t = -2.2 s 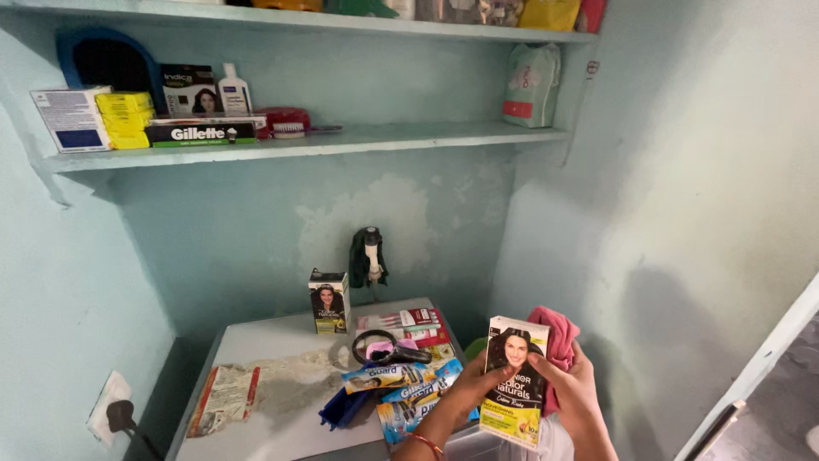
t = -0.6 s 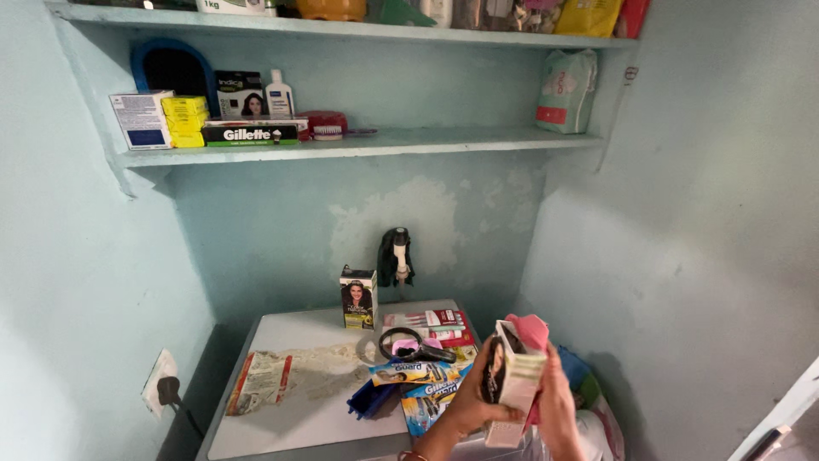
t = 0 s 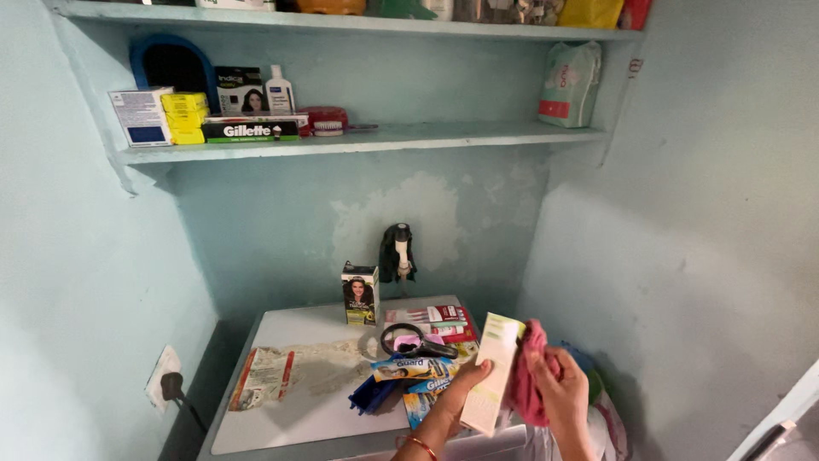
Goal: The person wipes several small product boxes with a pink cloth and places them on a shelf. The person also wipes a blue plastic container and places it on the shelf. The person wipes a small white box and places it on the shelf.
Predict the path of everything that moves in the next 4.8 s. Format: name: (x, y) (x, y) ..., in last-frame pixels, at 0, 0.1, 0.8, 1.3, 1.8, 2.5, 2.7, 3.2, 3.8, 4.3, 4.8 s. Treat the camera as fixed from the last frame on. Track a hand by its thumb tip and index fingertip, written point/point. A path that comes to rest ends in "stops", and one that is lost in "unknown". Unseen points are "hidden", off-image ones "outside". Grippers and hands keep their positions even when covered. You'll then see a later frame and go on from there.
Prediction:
open-topped Garnier hair color box: (491, 373) (503, 381) (510, 354) (515, 355) (515, 362) (513, 357) (509, 357) (506, 354) (526, 387) (506, 369) (537, 364)
pink cloth: (531, 371) (544, 349) (527, 358) (542, 350) (552, 385) (507, 369) (505, 393) (532, 399) (559, 363) (534, 442) (540, 443)
left hand: (492, 361)/(506, 352) (493, 361)/(519, 363) (490, 337)/(531, 348) (502, 340)/(519, 337) (504, 344)/(501, 336) (495, 329)/(508, 336) (490, 327)/(513, 334) (495, 328)/(514, 340) (524, 369)/(530, 358) (497, 350)/(493, 339) (548, 371)/(527, 349)
right hand: (534, 355)/(534, 357) (539, 352)/(547, 350) (519, 388)/(521, 360) (509, 386)/(533, 338) (538, 385)/(543, 363) (487, 419)/(486, 387) (505, 436)/(485, 412) (515, 436)/(496, 419) (545, 374)/(558, 346) (562, 390)/(551, 381) (564, 398)/(559, 387)

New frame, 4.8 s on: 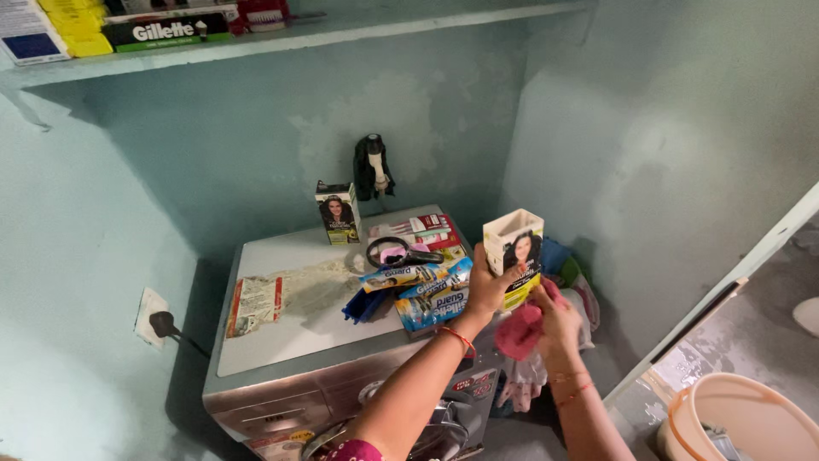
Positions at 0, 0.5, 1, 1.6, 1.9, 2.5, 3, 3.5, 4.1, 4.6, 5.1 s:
open-topped Garnier hair color box: (514, 260) (528, 277) (533, 283) (536, 293) (538, 285) (512, 287) (509, 272) (425, 221) (387, 120) outside outside
pink cloth: (520, 329) (553, 322) (569, 324) (609, 307) (566, 322) (524, 269) (529, 324) (478, 299) (399, 260) hidden hidden
left hand: (525, 265)/(503, 247) (534, 271)/(520, 256) (543, 295)/(538, 268) (529, 299)/(536, 279) (528, 267)/(513, 247) (499, 279)/(520, 280) (498, 260)/(509, 250) (407, 214)/(414, 205) (381, 135)/(356, 105) (326, 18)/outside (337, 35)/(323, 1)
right hand: (540, 287)/(536, 278) (545, 293)/(550, 274) (534, 300)/(547, 285) (610, 285)/(610, 278) (569, 278)/(565, 260) (511, 301)/(513, 274) (537, 279)/(530, 275) (440, 291)/(431, 278) (410, 160)/(425, 107) outside outside

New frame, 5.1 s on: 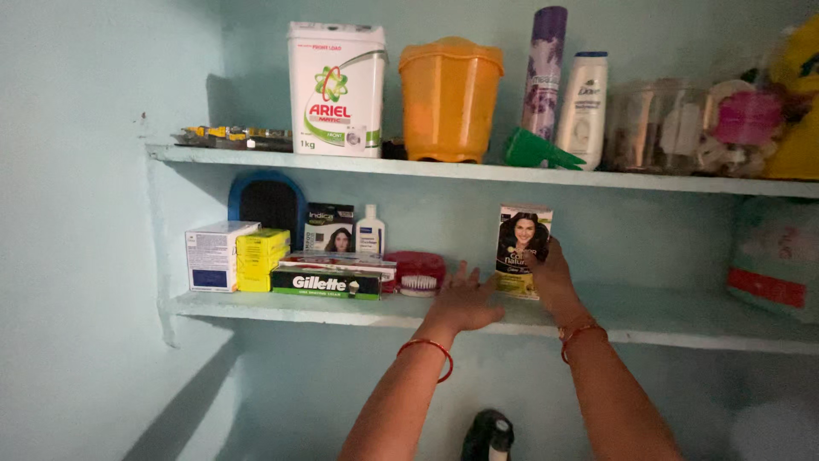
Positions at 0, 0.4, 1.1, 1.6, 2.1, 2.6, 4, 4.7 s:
open-topped Garnier hair color box: (522, 251) (503, 249) (494, 248) (495, 246) (493, 240) (494, 240) (519, 273) (519, 273)
left hand: (503, 314)/(494, 274) (513, 306)/(489, 268) (509, 301)/(473, 264) (511, 305)/(473, 264) (494, 293)/(496, 279) (502, 305)/(487, 271) outside outside
right hand: (522, 252)/(542, 235) (515, 276)/(530, 239) (504, 295)/(523, 233) (506, 300)/(503, 265) (494, 292)/(489, 269) (487, 292)/(477, 274) outside outside

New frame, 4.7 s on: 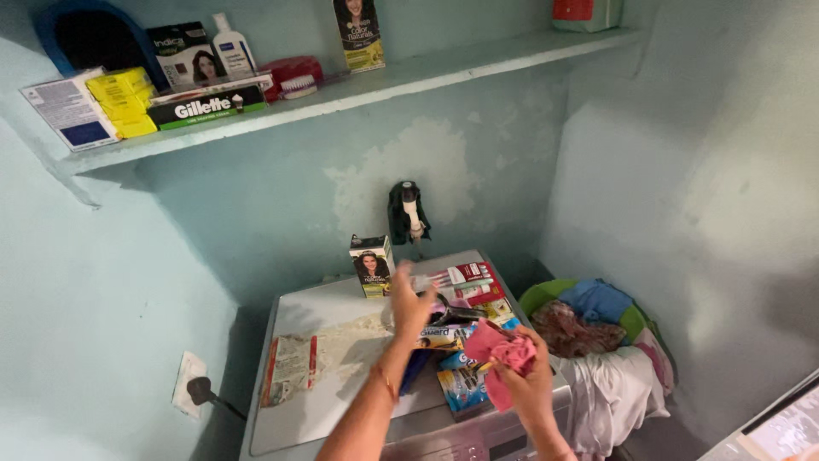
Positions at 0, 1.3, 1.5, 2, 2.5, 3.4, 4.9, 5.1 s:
Garnier hair color box: (372, 266) (607, 414) (626, 421) outside (627, 413) (605, 387) (622, 377) (610, 391)
pink cloth: (500, 356) (640, 354) (650, 393) (735, 441) (672, 456) (635, 418) (611, 415) (647, 419)
left hand: (437, 285)/(405, 266) (593, 365)/(622, 363) (599, 363)/(647, 376) (672, 411)/(707, 403) (581, 363)/(613, 361) (577, 342)/(602, 346) (563, 368)/(628, 370) (603, 389)/(610, 360)
right hand: (495, 361)/(518, 329) (626, 365)/(650, 336) (641, 417)/(656, 380) outside/(756, 432) outside/(669, 419) (648, 445)/(644, 417) (589, 441)/(598, 418) (682, 414)/(636, 394)

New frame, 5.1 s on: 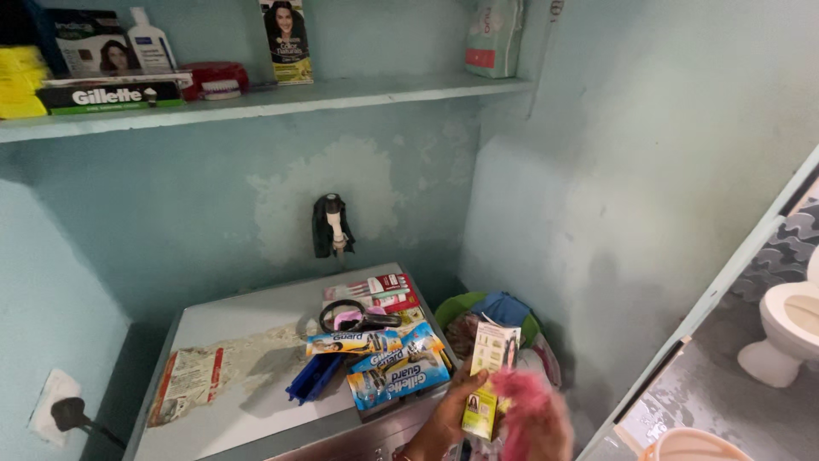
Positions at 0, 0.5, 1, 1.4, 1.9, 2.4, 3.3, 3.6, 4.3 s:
Garnier hair color box: (490, 378) (493, 382) (500, 382) (500, 376) (474, 367) (488, 376) (475, 384) (456, 381) (461, 374)
pink cloth: (522, 403) (519, 356) (527, 363) (536, 346) (483, 348) (525, 344) (498, 341) (476, 343) (462, 324)
left hand: (486, 377)/(495, 354) (507, 407)/(490, 344) (510, 407)/(489, 344) (498, 361)/(499, 346) (445, 350)/(483, 353) (465, 356)/(471, 338) (453, 352)/(488, 353) (440, 344)/(478, 346) (448, 351)/(470, 353)
right hand: (547, 396)/(515, 383) (510, 377)/(528, 352) (526, 362)/(530, 341) (535, 345)/(538, 324) (487, 379)/(493, 353) (529, 339)/(524, 322) (498, 360)/(495, 339) (476, 376)/(479, 370) (468, 337)/(471, 313)

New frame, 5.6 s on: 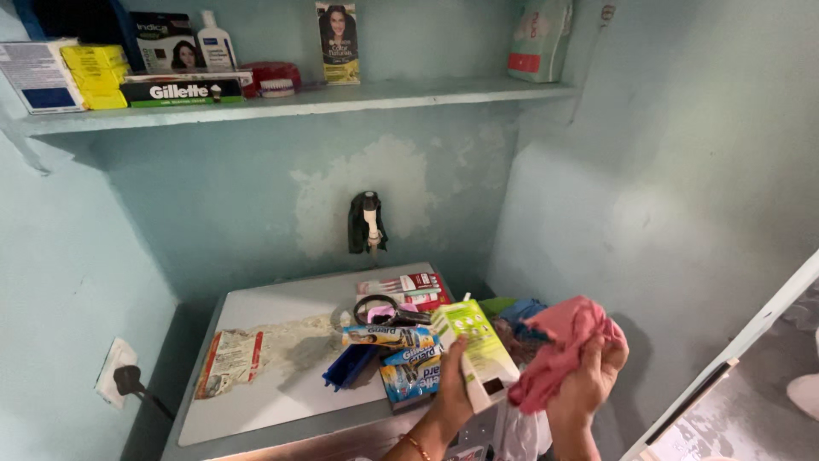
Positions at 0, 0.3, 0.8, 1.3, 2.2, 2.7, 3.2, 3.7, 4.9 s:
Garnier hair color box: (475, 353) (474, 345) (485, 339) (532, 356) (543, 374) (527, 376) (528, 388) (513, 353) (522, 341)
pink cloth: (563, 346) (495, 324) (520, 378) (547, 323) (572, 386) (564, 379) (550, 335) (539, 369) (559, 373)
left hand: (460, 337)/(486, 331) (485, 330)/(507, 330) (504, 336)/(473, 314) (550, 393)/(526, 324) (549, 414)/(535, 341) (519, 365)/(529, 338) (516, 347)/(544, 345) (475, 319)/(520, 323) (492, 326)/(517, 325)
right hand: (598, 346)/(601, 336) (484, 365)/(494, 329) (522, 380)/(530, 362) (546, 341)/(556, 311) (574, 342)/(569, 328) (551, 363)/(558, 335) (545, 358)/(562, 327) (516, 384)/(544, 349) (555, 369)/(560, 352)

